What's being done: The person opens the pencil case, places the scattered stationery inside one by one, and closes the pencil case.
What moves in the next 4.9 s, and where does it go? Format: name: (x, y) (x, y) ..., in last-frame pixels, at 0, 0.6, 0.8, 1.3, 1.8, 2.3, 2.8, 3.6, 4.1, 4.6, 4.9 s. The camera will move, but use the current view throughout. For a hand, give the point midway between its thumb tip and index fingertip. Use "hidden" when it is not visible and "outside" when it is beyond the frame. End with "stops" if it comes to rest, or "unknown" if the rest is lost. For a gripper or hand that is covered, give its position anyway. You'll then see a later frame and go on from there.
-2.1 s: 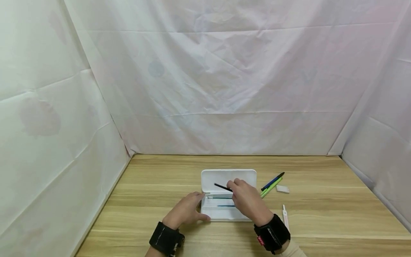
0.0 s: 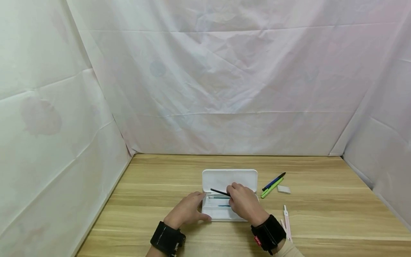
right hand: (230, 199) (232, 200) (231, 201) (230, 202) (229, 203) (230, 203) (230, 203) (232, 200) (236, 194) (245, 187) (252, 182)

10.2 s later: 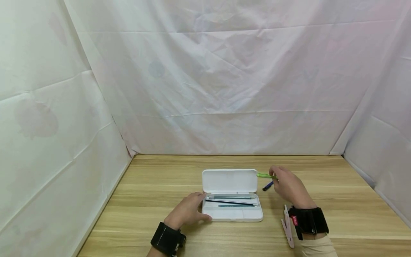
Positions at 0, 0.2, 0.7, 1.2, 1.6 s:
green pen: (273, 177) (272, 176) (269, 176) (267, 175) (263, 175)
right hand: (273, 180) (273, 179) (270, 179) (267, 178) (263, 178)

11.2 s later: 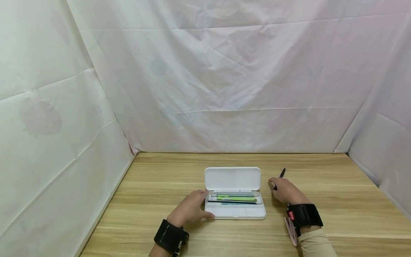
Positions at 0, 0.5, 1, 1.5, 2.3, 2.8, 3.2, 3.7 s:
blue and black pen: (279, 181) (277, 186) (278, 191) (279, 191) (276, 190) (275, 183) stops

